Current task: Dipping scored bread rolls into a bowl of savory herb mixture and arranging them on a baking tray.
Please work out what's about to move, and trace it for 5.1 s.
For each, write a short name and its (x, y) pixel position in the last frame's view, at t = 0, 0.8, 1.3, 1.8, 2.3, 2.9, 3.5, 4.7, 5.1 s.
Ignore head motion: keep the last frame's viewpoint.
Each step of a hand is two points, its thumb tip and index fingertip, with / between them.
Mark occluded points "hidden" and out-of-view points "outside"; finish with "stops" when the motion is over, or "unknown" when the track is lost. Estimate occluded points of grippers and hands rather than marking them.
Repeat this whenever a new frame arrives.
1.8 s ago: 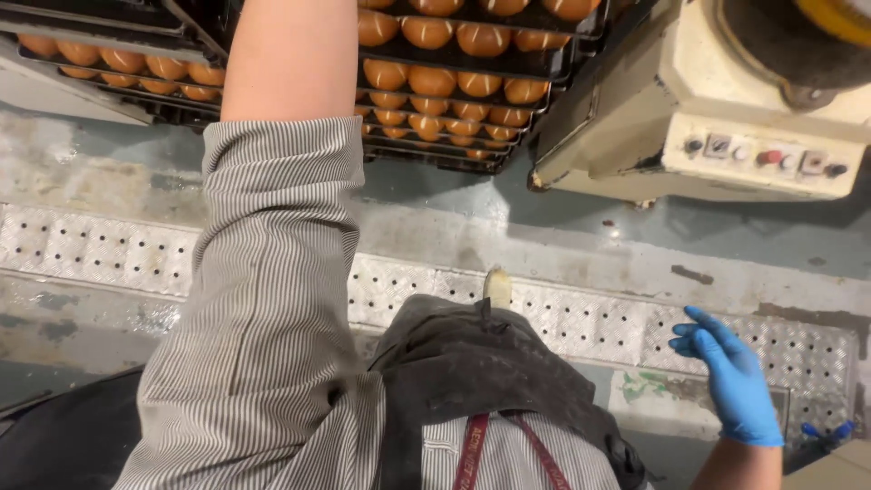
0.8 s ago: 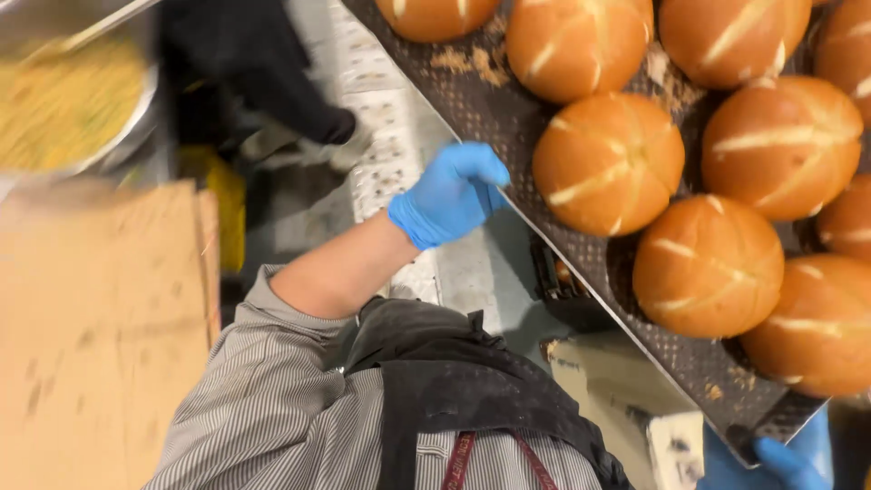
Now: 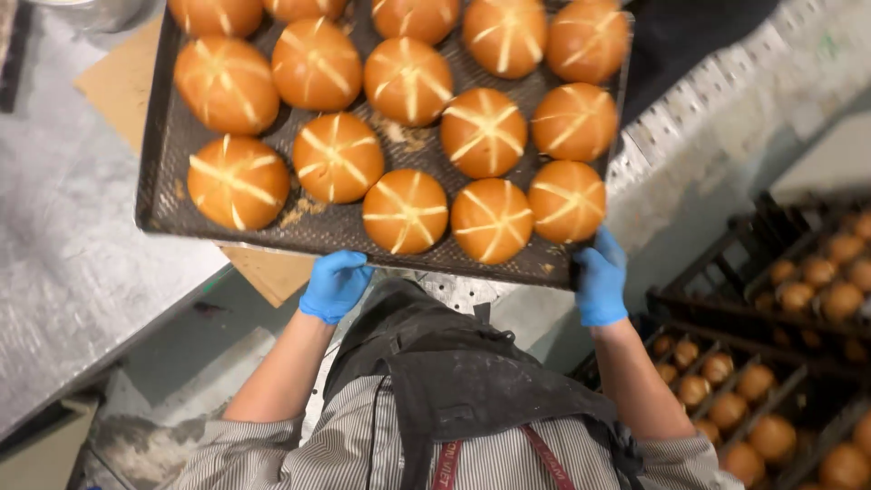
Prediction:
dark perforated baking tray: (388, 116) (458, 128) (507, 103) stops
scored bread roll: (568, 201) (630, 160) (666, 188) outside outside outside outside outside outside
scored bread roll: (491, 220) (567, 198) (589, 186) stops
scored bread roll: (404, 211) (482, 211) (506, 197) stops
scored bread roll: (338, 158) (407, 173) (438, 154) stops
left hand: (360, 256)/(368, 229) (431, 264)/(439, 263) (452, 257)/(469, 263) (439, 257)/(448, 260) (437, 248)/(443, 246) (527, 251)/(508, 234) (553, 223)/(548, 212) (539, 227)/(539, 219) (541, 221)/(539, 223)
right hand: (582, 256)/(580, 215) (717, 164)/(699, 144) (685, 169)/(688, 152) outside outside/(867, 78) outside outside outside outside

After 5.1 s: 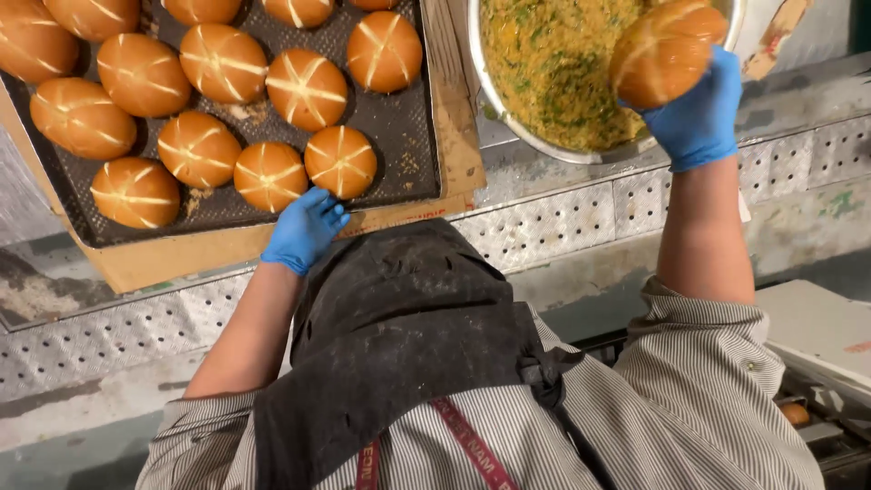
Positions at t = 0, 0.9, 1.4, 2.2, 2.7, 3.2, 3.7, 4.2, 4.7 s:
scored bread roll: (664, 53) (562, 59) (539, 61) (548, 43) (621, 14) (662, 17) (674, 48) (409, 157) (410, 144)
scored bread roll: (340, 162) (340, 162) (340, 162) (340, 162) (340, 162) (340, 162) (346, 158) (286, 171) (476, 118)
left hand: (321, 186)/(323, 187) (334, 179)/(332, 158) (331, 178)/(329, 156) (328, 178)/(328, 155) (330, 181)/(328, 156) (333, 178)/(332, 150) (335, 180)/(334, 154) (284, 198)/(286, 163) (437, 151)/(427, 110)
right hand: (704, 43)/(669, 6) (567, 77)/(575, 45) (539, 89)/(535, 33) (545, 68)/(552, 13) (606, 41)/(620, 4) (693, 12)/outside (714, 53)/(671, 2) (428, 140)/(409, 125) (543, 82)/(464, 57)

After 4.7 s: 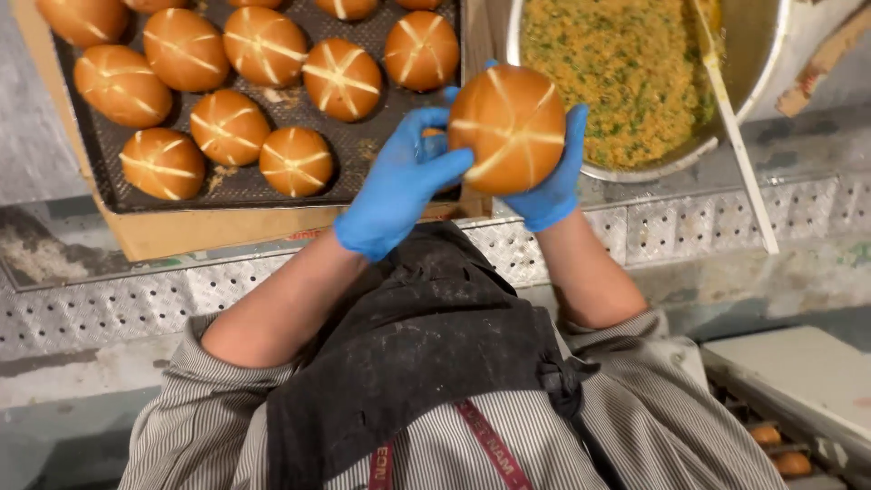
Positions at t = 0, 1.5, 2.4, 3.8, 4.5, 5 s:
scored bread roll: (506, 129) (592, 62) (700, 10) (695, 81) (677, 91) (430, 181)
scored bread roll: (295, 161) (295, 161) (295, 161) (295, 161) (295, 161) (270, 162)
left hand: (464, 157)/(458, 117) (364, 177)/(367, 157) (351, 174)/(359, 160) (348, 176)/(364, 178) (306, 163)/(305, 173) (255, 180)/(257, 164)
right hand: (576, 101)/(499, 70) (584, 98)/(581, 40) (704, 27)/outside (736, 75)/(707, 47) (711, 85)/(692, 65) (456, 188)/(432, 158)

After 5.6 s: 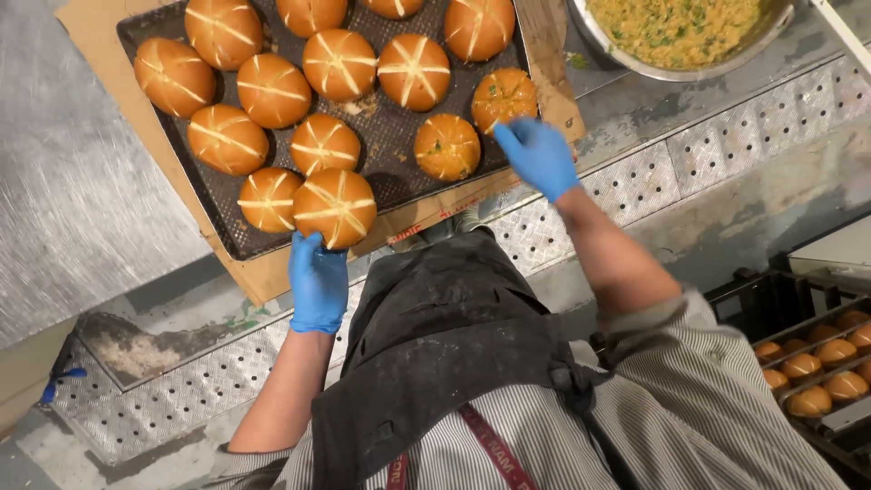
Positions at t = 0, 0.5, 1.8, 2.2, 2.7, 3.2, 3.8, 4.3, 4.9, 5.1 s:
scored bread roll: (335, 208) (459, 138) outside outside outside outside outside outside outside outside
left hand: (316, 236)/(309, 205) (423, 162)/(431, 125) (520, 95)/(524, 87) (518, 105)/(523, 91) (512, 112)/(518, 101) (517, 108)/(525, 98) (508, 108)/(515, 97) (502, 115)/(508, 104) (508, 106)/(516, 98) (515, 106)/(522, 97)
right hand: (494, 130)/(506, 139) (519, 73)/(510, 47) outside outside outside outside outside outside outside outside

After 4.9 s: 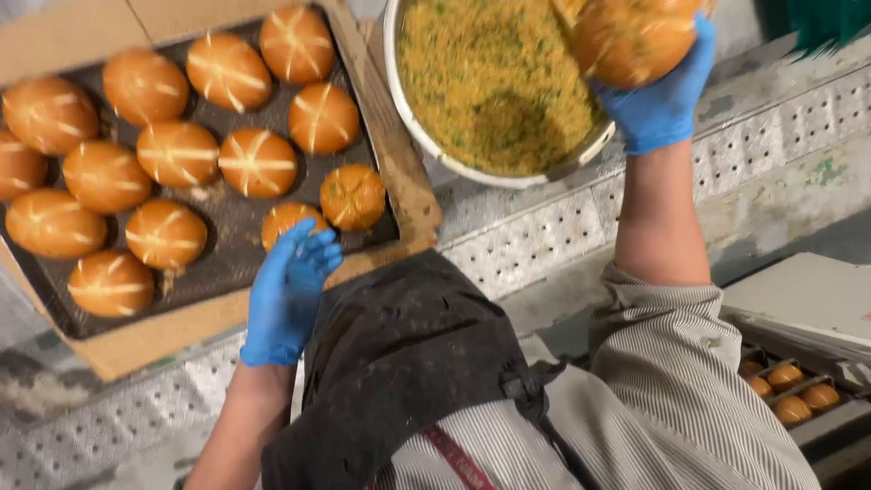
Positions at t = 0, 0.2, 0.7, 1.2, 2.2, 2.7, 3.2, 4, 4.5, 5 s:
scored bread roll: (636, 34) (624, 54) (541, 70) (531, 84) (237, 264) (221, 251) stops
scored bread roll: (166, 234) (166, 234) (166, 234) (166, 234) (166, 234) (130, 257) (398, 197) (461, 48) (457, 63) (462, 72)
left hand: (288, 239)/(310, 224) (290, 242)/(312, 225) (283, 252)/(308, 231) (175, 283)/(189, 286) (142, 269)/(139, 253) (110, 289)/(97, 258) (334, 224)/(319, 179) (317, 218)/(309, 192) (317, 212)/(307, 185) (310, 218)/(303, 192)
right hand: (701, 19)/outside (682, 41)/outside (528, 82)/(539, 35) (579, 87)/(546, 45) (266, 268)/(264, 264) (267, 291)/(260, 278) (465, 165)/(385, 145) (457, 70)/(452, 21) (457, 76)/(446, 27) (460, 85)/(443, 40)

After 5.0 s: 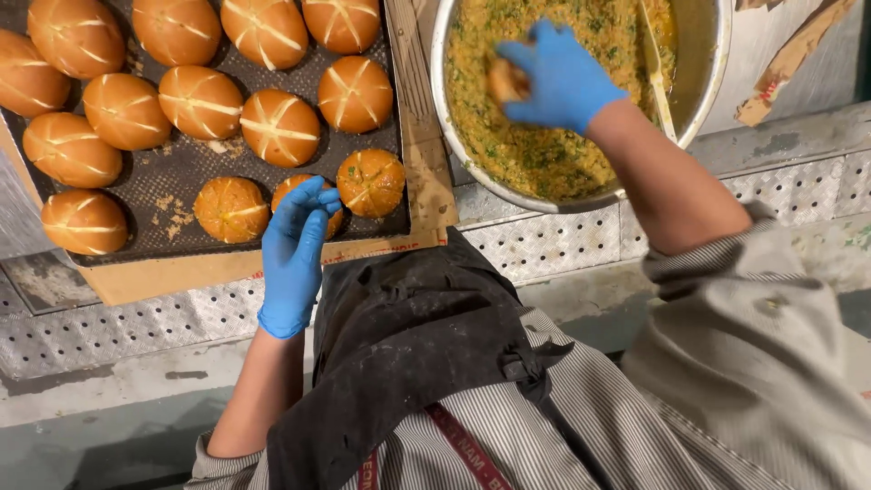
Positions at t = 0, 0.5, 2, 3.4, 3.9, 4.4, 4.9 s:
scored bread roll: (512, 79) (525, 99) (505, 157) (557, 137) (232, 237) (187, 206) (189, 205)
left hand: (321, 214)/(319, 185) (320, 218)/(319, 188) (381, 240)/(392, 204) (350, 248)/(365, 214) (174, 293)/(194, 239) (146, 231)/(158, 214) (92, 239)/(109, 229)
right hand: (506, 95)/(499, 42) (517, 122)/(508, 65) (546, 169)/(487, 116) (580, 162)/(552, 110) (243, 246)/(228, 203) (269, 237)/(258, 219) (301, 265)/(288, 248)

